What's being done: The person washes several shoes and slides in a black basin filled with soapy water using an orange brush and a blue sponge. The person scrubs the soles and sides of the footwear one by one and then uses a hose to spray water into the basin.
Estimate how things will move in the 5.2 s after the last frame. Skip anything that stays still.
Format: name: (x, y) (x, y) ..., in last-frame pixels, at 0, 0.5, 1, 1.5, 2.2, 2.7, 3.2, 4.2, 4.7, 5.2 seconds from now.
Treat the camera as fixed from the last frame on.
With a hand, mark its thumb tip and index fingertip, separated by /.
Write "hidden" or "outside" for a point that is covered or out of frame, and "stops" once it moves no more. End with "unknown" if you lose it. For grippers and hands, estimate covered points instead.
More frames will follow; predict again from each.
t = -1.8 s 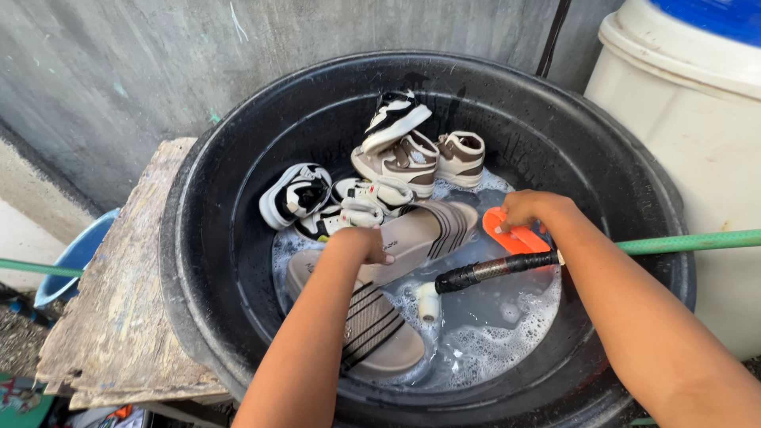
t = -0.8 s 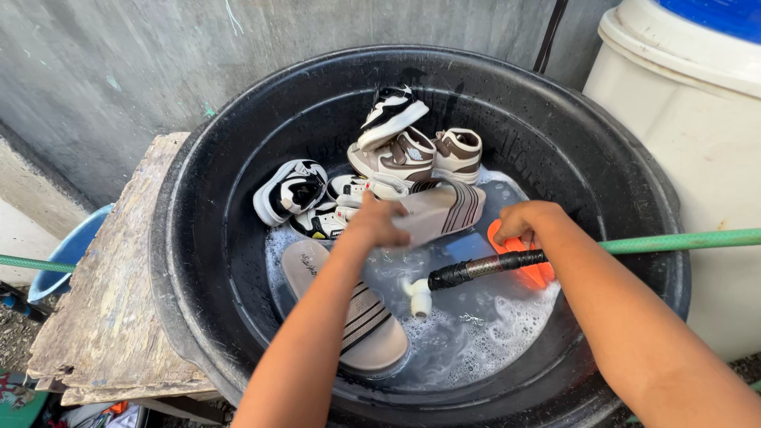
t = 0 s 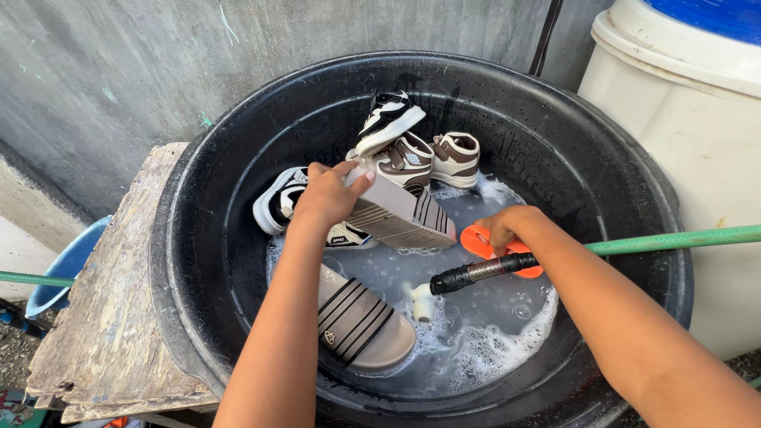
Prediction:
beige slide with black stripes: (398, 214) (406, 219) (409, 212) (401, 214) (397, 215) (391, 212) (403, 214) (375, 205) (384, 211) (392, 225)
orange scrub brush: (502, 251) (503, 251) (499, 252) (496, 255) (467, 214) (465, 217) (419, 195) (468, 204) (438, 215) (459, 226)
left hand: (371, 173)/(354, 165) (384, 209)/(352, 193) (368, 239)/(370, 187) (352, 234)/(362, 180) (349, 228)/(361, 177) (348, 229)/(358, 175) (363, 227)/(367, 170) (329, 161)/(323, 193) (336, 180)/(331, 204) (359, 195)/(353, 212)
right hand: (503, 257)/(474, 228) (502, 258)/(469, 231) (502, 254)/(466, 233) (494, 259)/(476, 248) (438, 215)/(432, 205) (449, 225)/(445, 210) (407, 204)/(401, 185) (451, 213)/(438, 197) (423, 231)/(427, 215) (422, 219)/(422, 215)

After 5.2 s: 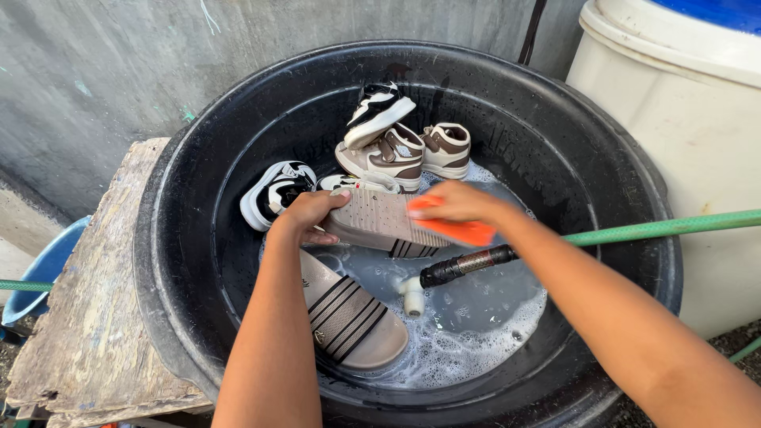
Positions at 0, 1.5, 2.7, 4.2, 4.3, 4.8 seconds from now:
beige slide with black stripes: (383, 222) (384, 222) (399, 221) (435, 178) (433, 170) (413, 158)
orange scrub brush: (451, 221) (398, 260) (415, 199) (501, 249) stops
left hand: (349, 194)/(343, 211) (336, 200)/(337, 196) (362, 226)/(360, 196) (403, 241)/(354, 212) (409, 248)/(367, 231) (397, 215)/(393, 215)
right hand: (413, 216)/(413, 212) (394, 291)/(391, 279) (391, 197)/(384, 186) (455, 149)/(461, 135) (454, 140)/(460, 125) (441, 126)/(446, 110)

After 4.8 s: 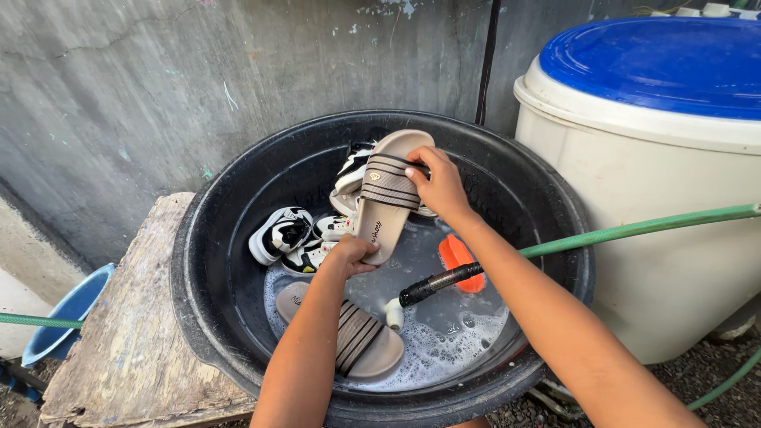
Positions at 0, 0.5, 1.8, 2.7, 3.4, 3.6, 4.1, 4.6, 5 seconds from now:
beige slide with black stripes: (390, 195) (391, 185) (465, 178) (478, 192) stops
beige slide with black stripes: (347, 333) (347, 333) (347, 333) (347, 333) (337, 304) (349, 262) (371, 277) (387, 276) (349, 243)
orange scrub brush: (461, 263) (461, 263) (461, 263) (461, 263) (441, 269) (438, 275) (420, 310) stops
left hand: (379, 244)/(376, 245) (357, 218)/(339, 208) (347, 240)/(341, 233) (343, 252)/(338, 246) (349, 277)/(326, 268) (351, 207)/(329, 226) (368, 214)/(345, 233) (401, 302)/(409, 230) (378, 234)/(351, 201)
right hand: (407, 170)/(410, 158) (427, 166)/(425, 160) (497, 172)/(496, 173) (466, 190)/(473, 149) (452, 275)/(454, 265) (445, 292)/(447, 283) (404, 327)/(412, 299) (412, 321)/(418, 289) (407, 340)/(405, 315)

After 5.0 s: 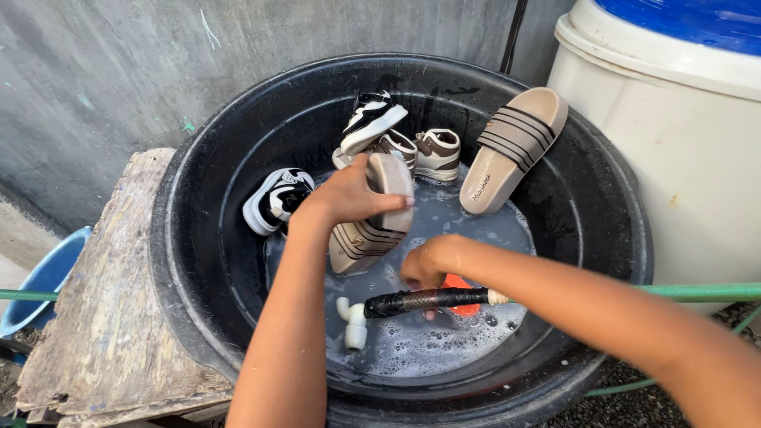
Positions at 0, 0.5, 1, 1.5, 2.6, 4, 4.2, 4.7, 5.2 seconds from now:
beige slide with black stripes: (371, 216) (367, 210) (361, 205) (389, 205) (393, 199) (386, 216) (391, 224) (372, 215) (384, 213)
blue sponge: hidden hidden (399, 266) (432, 240) (451, 165) (432, 174) (397, 163) hidden hidden
left hand: (408, 207)/(370, 165) (390, 175)/(389, 127) (387, 186)/(374, 134) (395, 184)/(367, 131) (399, 167)/(368, 120) (378, 166)/(373, 163) (380, 165)/(370, 166) (361, 136)/(347, 149) (349, 140)/(346, 157)
right hand: (436, 322)/(428, 291) (399, 294)/(378, 303) (419, 288)/(406, 255) (434, 263)/(439, 225) (449, 139)/(441, 144) (438, 163)/(430, 163) (426, 150)/(413, 159) (385, 172)/(397, 161) (353, 209)/(377, 193)

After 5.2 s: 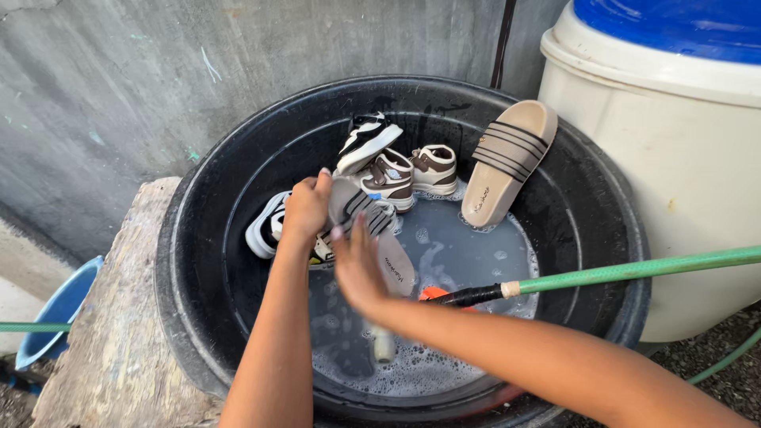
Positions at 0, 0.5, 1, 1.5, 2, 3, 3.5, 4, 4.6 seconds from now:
beige slide with black stripes: (371, 234) (388, 232) (370, 229) (395, 237) (388, 234) (357, 228) (357, 228) (355, 227) (355, 235)
orange scrub brush: (442, 298) (442, 298) (442, 298) (442, 298) (442, 298) (442, 298) (442, 298) (459, 338) (463, 281)
left hand: (331, 167)/(332, 182) (378, 178)/(360, 169) (332, 171)/(313, 188) (389, 186)/(382, 175) (382, 209)/(383, 162) (333, 210)/(334, 175) (330, 209)/(325, 173) (332, 211)/(324, 174) (335, 223)/(330, 186)
right hand: (338, 233)/(364, 215) (390, 180)/(373, 195) (347, 234)/(377, 198) (399, 184)/(377, 201) (413, 163)/(398, 182) (443, 252)/(457, 252) (459, 272)/(466, 263) (463, 296)/(460, 285) (480, 274)/(470, 262)

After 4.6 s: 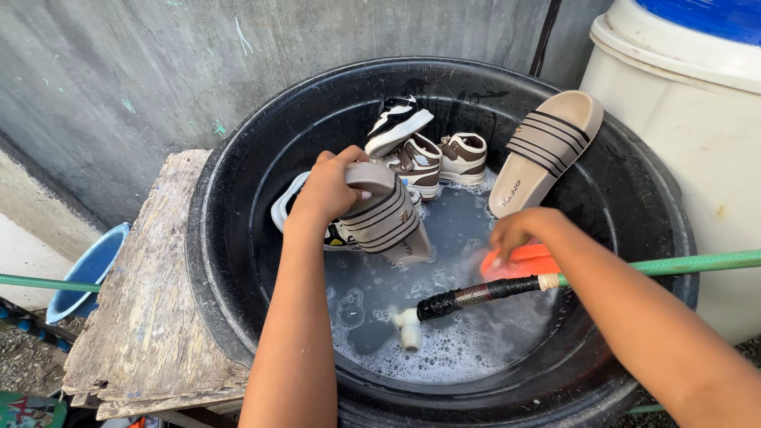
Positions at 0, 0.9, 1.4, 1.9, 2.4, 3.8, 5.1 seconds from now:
beige slide with black stripes: (388, 214) (391, 216) (399, 220) (396, 220) (392, 225) (395, 221) (404, 217)
orange scrub brush: (522, 262) (439, 199) (429, 170) (418, 177) (412, 192) (415, 174) (455, 181)
left hand: (368, 200)/(366, 161) (369, 204)/(378, 167) (375, 204)/(389, 169) (372, 204)/(385, 170) (371, 207)/(383, 172) (369, 202)/(382, 168) (384, 204)/(375, 159)
right hand: (508, 266)/(498, 253) (413, 160)/(421, 180) (419, 136)/(429, 160) (411, 142)/(425, 167) (398, 167)/(407, 176) (404, 140)/(414, 167) (439, 133)/(445, 149)

